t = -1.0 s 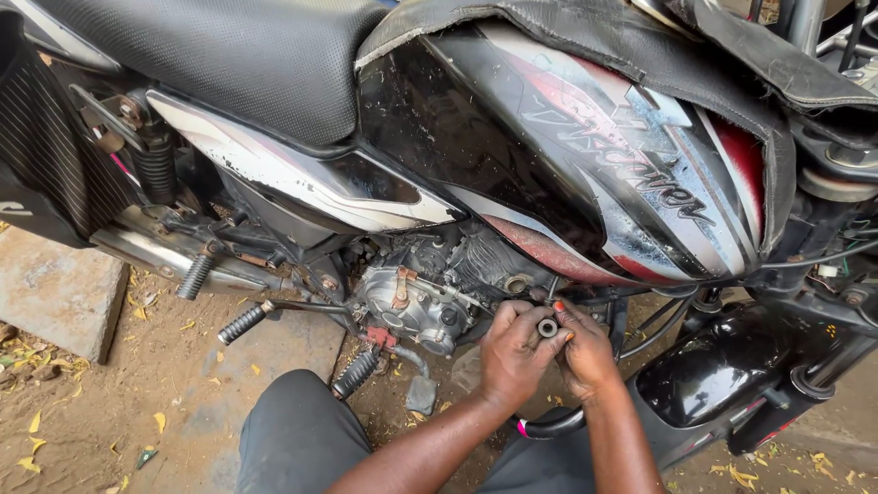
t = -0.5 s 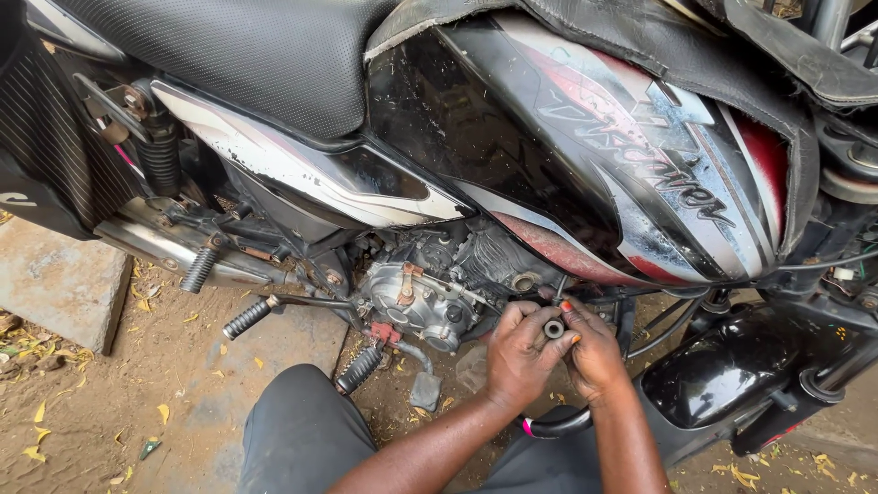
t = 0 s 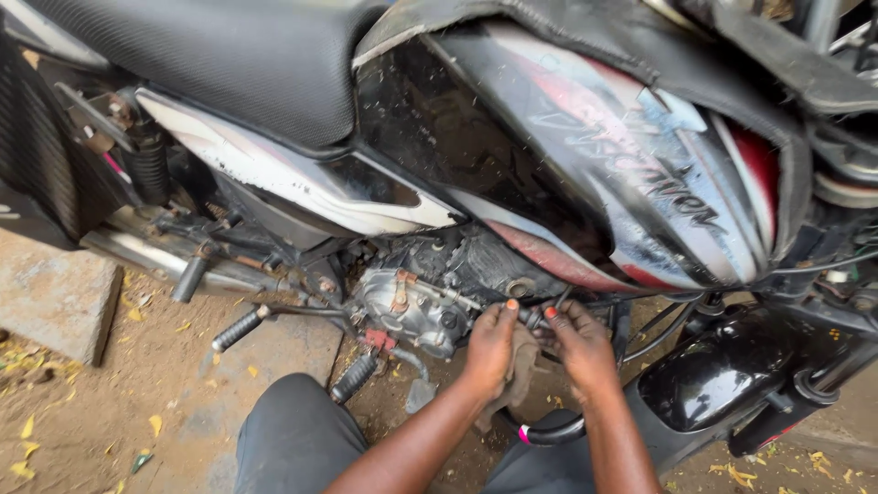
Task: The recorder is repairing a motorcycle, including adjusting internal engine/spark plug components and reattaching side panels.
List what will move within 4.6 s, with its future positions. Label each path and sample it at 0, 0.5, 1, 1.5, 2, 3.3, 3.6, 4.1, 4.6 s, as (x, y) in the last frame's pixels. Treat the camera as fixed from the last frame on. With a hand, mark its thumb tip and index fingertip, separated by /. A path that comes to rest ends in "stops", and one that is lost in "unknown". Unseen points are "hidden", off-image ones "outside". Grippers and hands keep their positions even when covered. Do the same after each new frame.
black spark plug cap: (534, 318) (559, 327) (586, 336) (577, 332) (563, 323) (543, 348) (556, 337) (568, 336) (525, 329)
dirty brown rag: (519, 370) (424, 334) (524, 344) (526, 362) (516, 368) (500, 366) (506, 372) (496, 367) hidden
left hand: (512, 303)/(524, 314) (551, 305)/(532, 288) (587, 310)/(574, 314) (577, 296)/(559, 312) (560, 301)/(546, 321) (567, 302)/(544, 320) (564, 295)/(553, 319) (558, 305)/(542, 319) (548, 298)/(555, 307)
right hand: (550, 312)/(544, 307) (542, 325)/(534, 317) (611, 331)/(597, 320) (596, 329)/(592, 327) (582, 349)/(592, 320) (575, 340)/(564, 324) (561, 353)/(577, 317) (559, 346)/(554, 334) (542, 312)/(555, 298)

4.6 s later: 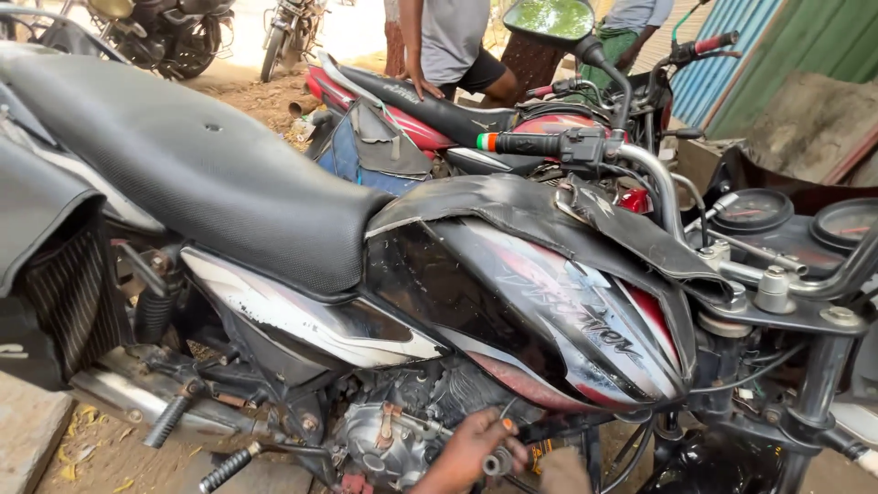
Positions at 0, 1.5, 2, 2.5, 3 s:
black spark plug cap: (498, 461) (510, 460) (517, 451) hidden hidden
left hand: (517, 427)/(525, 437) (481, 433)/(489, 447) (497, 436)/(508, 453) (502, 436)/(499, 444) (513, 441)/(465, 392)
right hand: (514, 448)/(526, 433) (520, 444)/(530, 430) (523, 466)/(520, 448) (530, 449)/(531, 441) unknown

